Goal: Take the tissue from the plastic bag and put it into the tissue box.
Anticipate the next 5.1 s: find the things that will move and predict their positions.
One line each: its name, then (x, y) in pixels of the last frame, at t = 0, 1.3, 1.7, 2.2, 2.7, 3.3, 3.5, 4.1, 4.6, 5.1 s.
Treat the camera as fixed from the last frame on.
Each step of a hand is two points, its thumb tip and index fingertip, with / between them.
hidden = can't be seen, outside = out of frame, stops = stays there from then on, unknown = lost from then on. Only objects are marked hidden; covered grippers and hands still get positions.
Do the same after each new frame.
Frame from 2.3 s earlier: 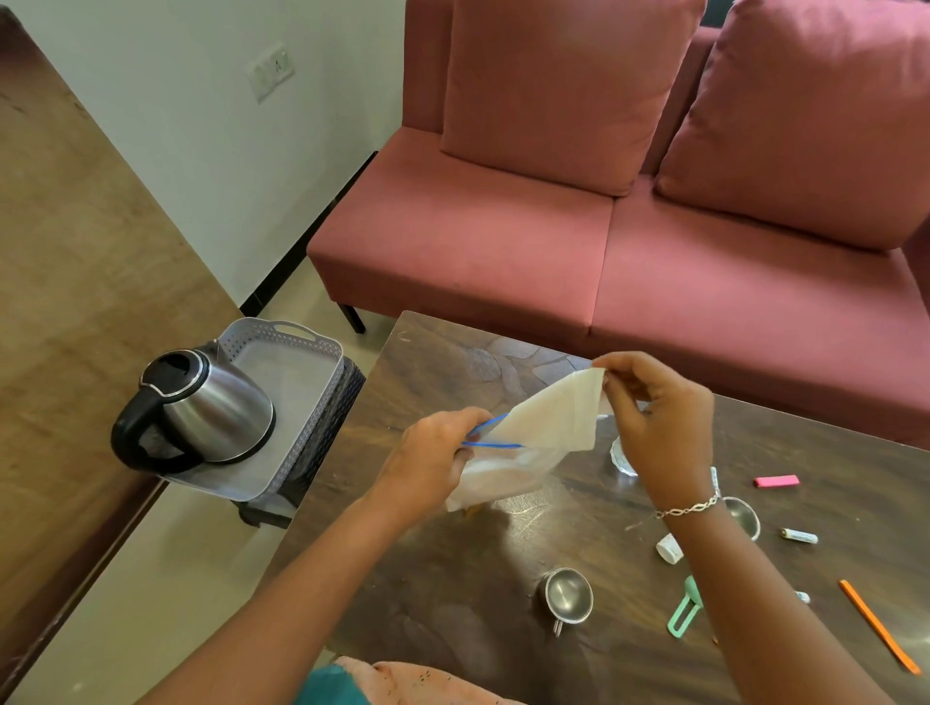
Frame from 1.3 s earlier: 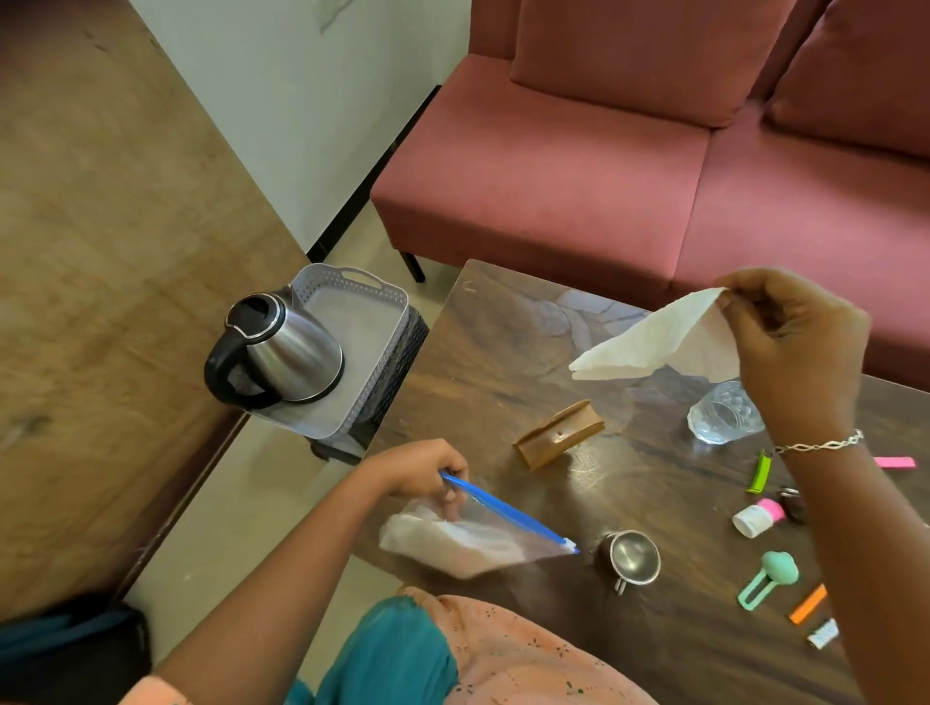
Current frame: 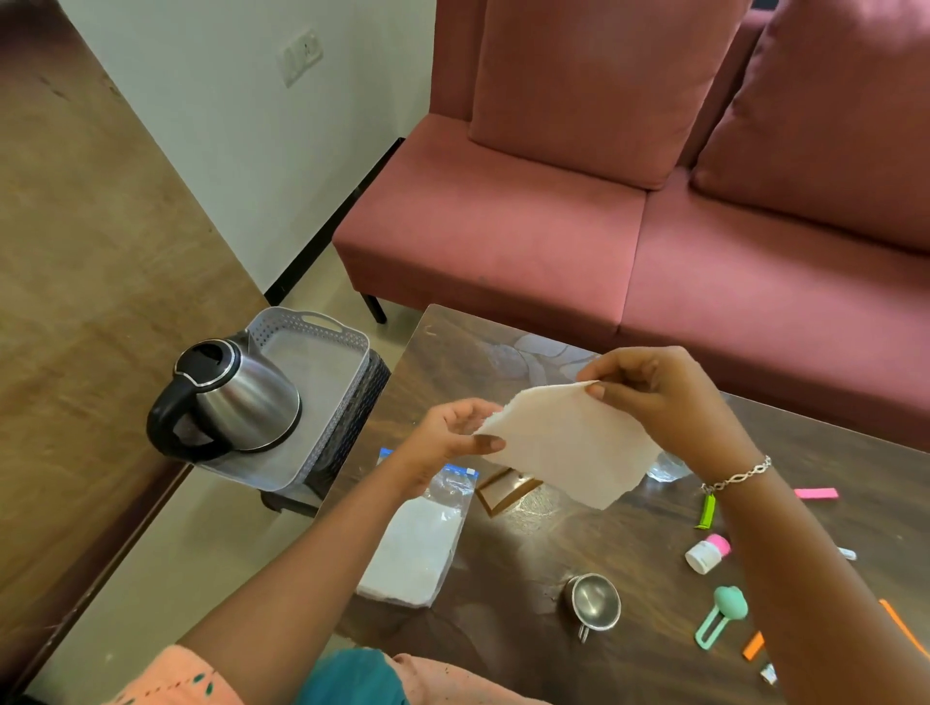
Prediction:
white paper tissue: (570, 439) (541, 430) (542, 425) (588, 441) (576, 461) (555, 436) (545, 427) (520, 460) (508, 480) (510, 478)
left hand: (503, 447)/(504, 413) (464, 405)/(470, 398) (473, 410)/(481, 399) (540, 431)/(542, 375) (564, 427)/(576, 411) (527, 428)/(532, 407) (501, 459)/(499, 439) (476, 497)/(472, 453) (479, 509)/(480, 462) (501, 501)/(499, 445)
right hand: (586, 384)/(576, 386) (619, 430)/(625, 420) (618, 427)/(619, 415) (607, 390)/(600, 387) (602, 361)/(587, 362) (588, 425)/(589, 419) (591, 410)/(582, 407) (543, 439)/(525, 440) (533, 463)/(514, 457) (524, 475)/(504, 440)

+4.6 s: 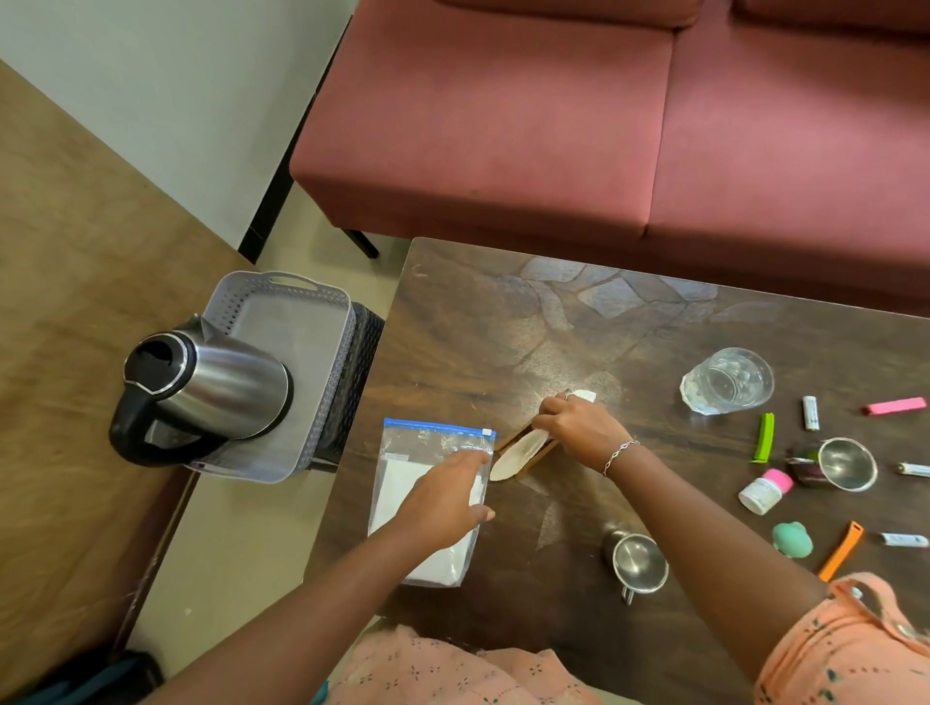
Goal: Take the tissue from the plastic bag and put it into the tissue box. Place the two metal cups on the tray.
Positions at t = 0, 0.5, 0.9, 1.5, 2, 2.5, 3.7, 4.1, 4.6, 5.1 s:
white paper tissue: (529, 445) (531, 441) (545, 407) (589, 332) (585, 334) (611, 336) stops
wooden tissue holder: (538, 452) (538, 452) (551, 414) (595, 345) (589, 351) (608, 357) stops
small steel cup: (638, 564) (638, 564) (638, 564) (638, 564) (638, 564) (638, 564) (638, 564) (637, 561) (648, 556) (654, 550)
small steel cup: (843, 464) (843, 464) (843, 464) (843, 464) (843, 464) (843, 464) (843, 464) (843, 464) (843, 464) (865, 462)
left hand: (496, 498)/(492, 440) (522, 482)/(512, 414) (541, 462)/(535, 396) (554, 434)/(553, 372) (556, 440)/(552, 374) (591, 504)/(579, 424) (615, 624)/(596, 592) (629, 608)/(619, 598) (639, 585)/(651, 595) (651, 587)/(664, 590)
right hand: (556, 424)/(533, 418) (546, 437)/(519, 399) (580, 395)/(564, 380) (628, 333)/(621, 322) (612, 350)/(615, 320) (661, 451)/(678, 405) (864, 575)/(894, 549) (848, 521)/(832, 503) (795, 451)/(802, 451) (823, 462)/(801, 452)

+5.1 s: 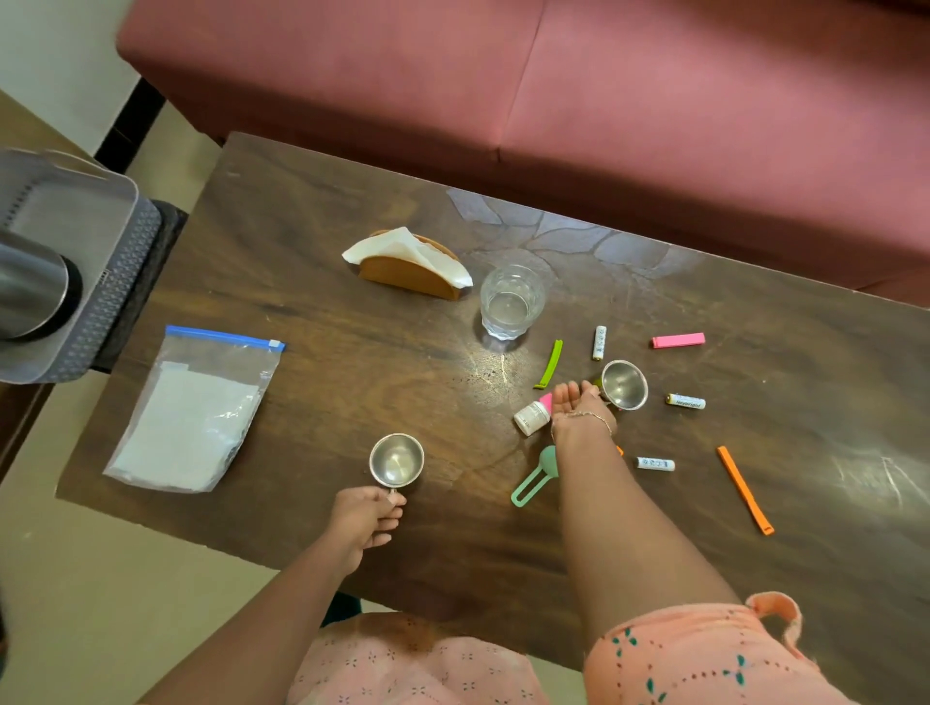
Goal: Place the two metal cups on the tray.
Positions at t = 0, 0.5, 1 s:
small steel cup: (397, 459) (365, 418) (141, 381)
small steel cup: (622, 385) (582, 384) (350, 393)
left hand: (395, 496)/(404, 498) (363, 459)/(369, 463) (128, 430)/(150, 426)
right hand: (585, 385)/(574, 376) (550, 418)/(536, 417) (318, 420)/(286, 427)

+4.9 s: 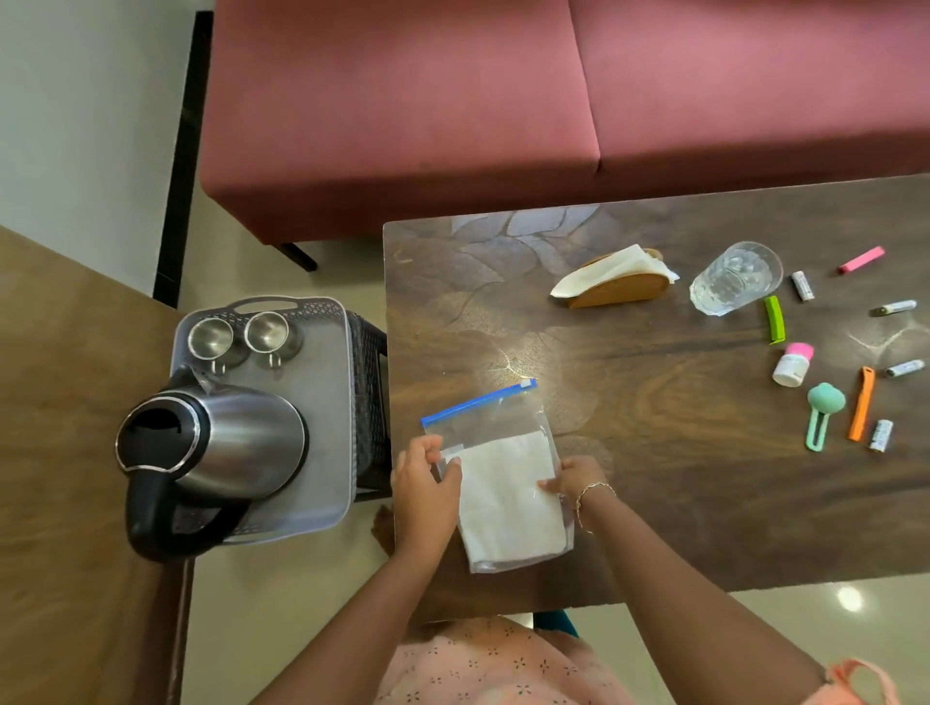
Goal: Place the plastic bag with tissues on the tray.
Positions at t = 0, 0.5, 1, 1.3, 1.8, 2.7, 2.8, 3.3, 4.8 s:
clear zip bag of tissues: (501, 483) (525, 383) (545, 252) (567, 274) (603, 330) (657, 413) (655, 419) (714, 366) (571, 346)
left hand: (453, 458)/(443, 440) (473, 410)/(411, 366) (519, 400)/(496, 344) (545, 243)/(338, 96) (887, 112)/(838, 22) (823, 222)/(743, 197) (825, 221)/(736, 204) (645, 251)/(588, 281) (408, 203)/(354, 163)
right hand: (537, 486)/(538, 479) (593, 389)/(608, 403) (657, 339)/(670, 263) (693, 320)/(715, 300) (706, 332)/(731, 340) (817, 173)/(901, 185) (832, 174)/(911, 194) outside (718, 229)/(850, 101)

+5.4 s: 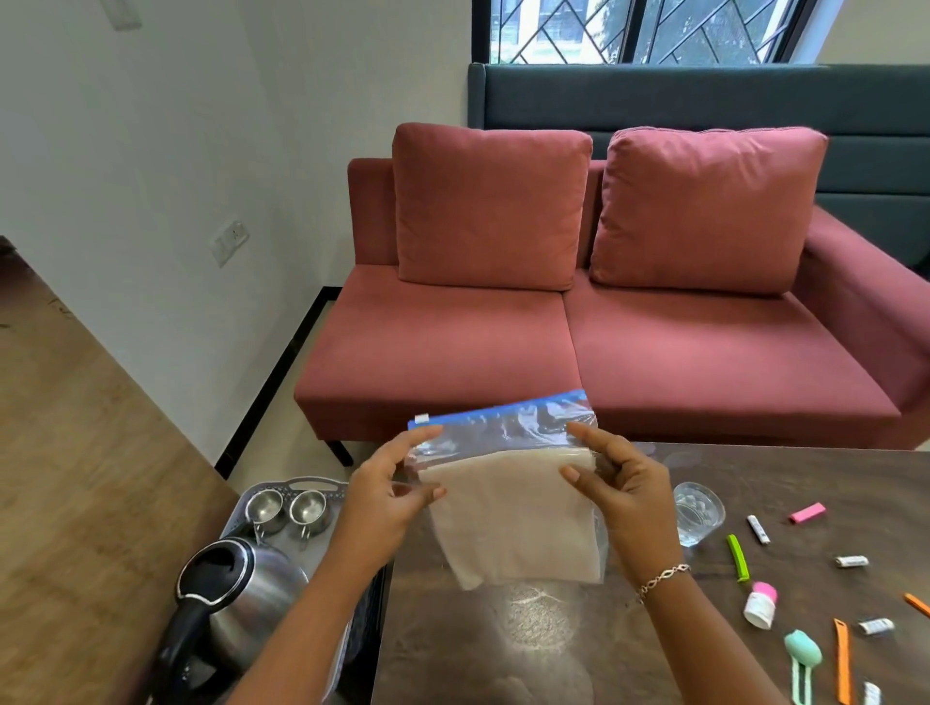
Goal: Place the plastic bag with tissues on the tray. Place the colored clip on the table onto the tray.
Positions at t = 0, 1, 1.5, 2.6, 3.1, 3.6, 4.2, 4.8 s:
clear zip bag of tissues: (511, 497) (328, 476) (254, 493) (258, 538) (267, 536) stops
left hand: (444, 490)/(448, 425) (270, 464)/(275, 459) (199, 496)/(201, 493) (206, 548)/(236, 529) (237, 498)/(231, 479) (417, 549)/(384, 522) (674, 603)/(638, 548) (748, 608)/(727, 585)
right hand: (561, 468)/(566, 425) (372, 468)/(378, 463) (282, 493)/(289, 483) (282, 532)/(280, 529) (326, 526)/(324, 492) (483, 581)/(486, 529) (730, 616)/(735, 569) (865, 661)/(869, 660)

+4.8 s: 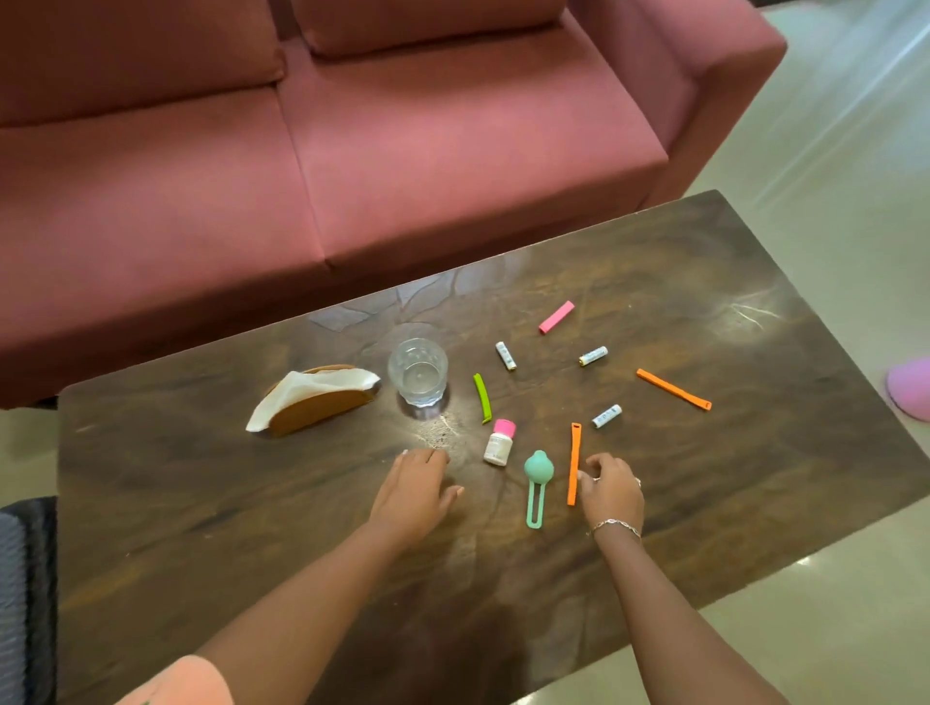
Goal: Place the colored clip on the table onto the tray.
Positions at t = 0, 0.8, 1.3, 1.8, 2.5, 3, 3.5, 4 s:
long orange clip: (574, 464) (578, 450) (619, 512) (631, 489) (305, 522) outside outside outside
long orange clip: (674, 390) (674, 390) (691, 398) (649, 394) (217, 518) outside outside outside
left hand: (461, 478)/(448, 455) (587, 395)/(582, 392) (672, 387)/(674, 385) (628, 397)/(627, 394) (197, 551)/(191, 550) outside outside outside
right hand: (582, 471)/(588, 466) (581, 453)/(586, 461) (610, 533)/(627, 533) (629, 492)/(636, 499) (280, 523)/(287, 522) outside outside outside

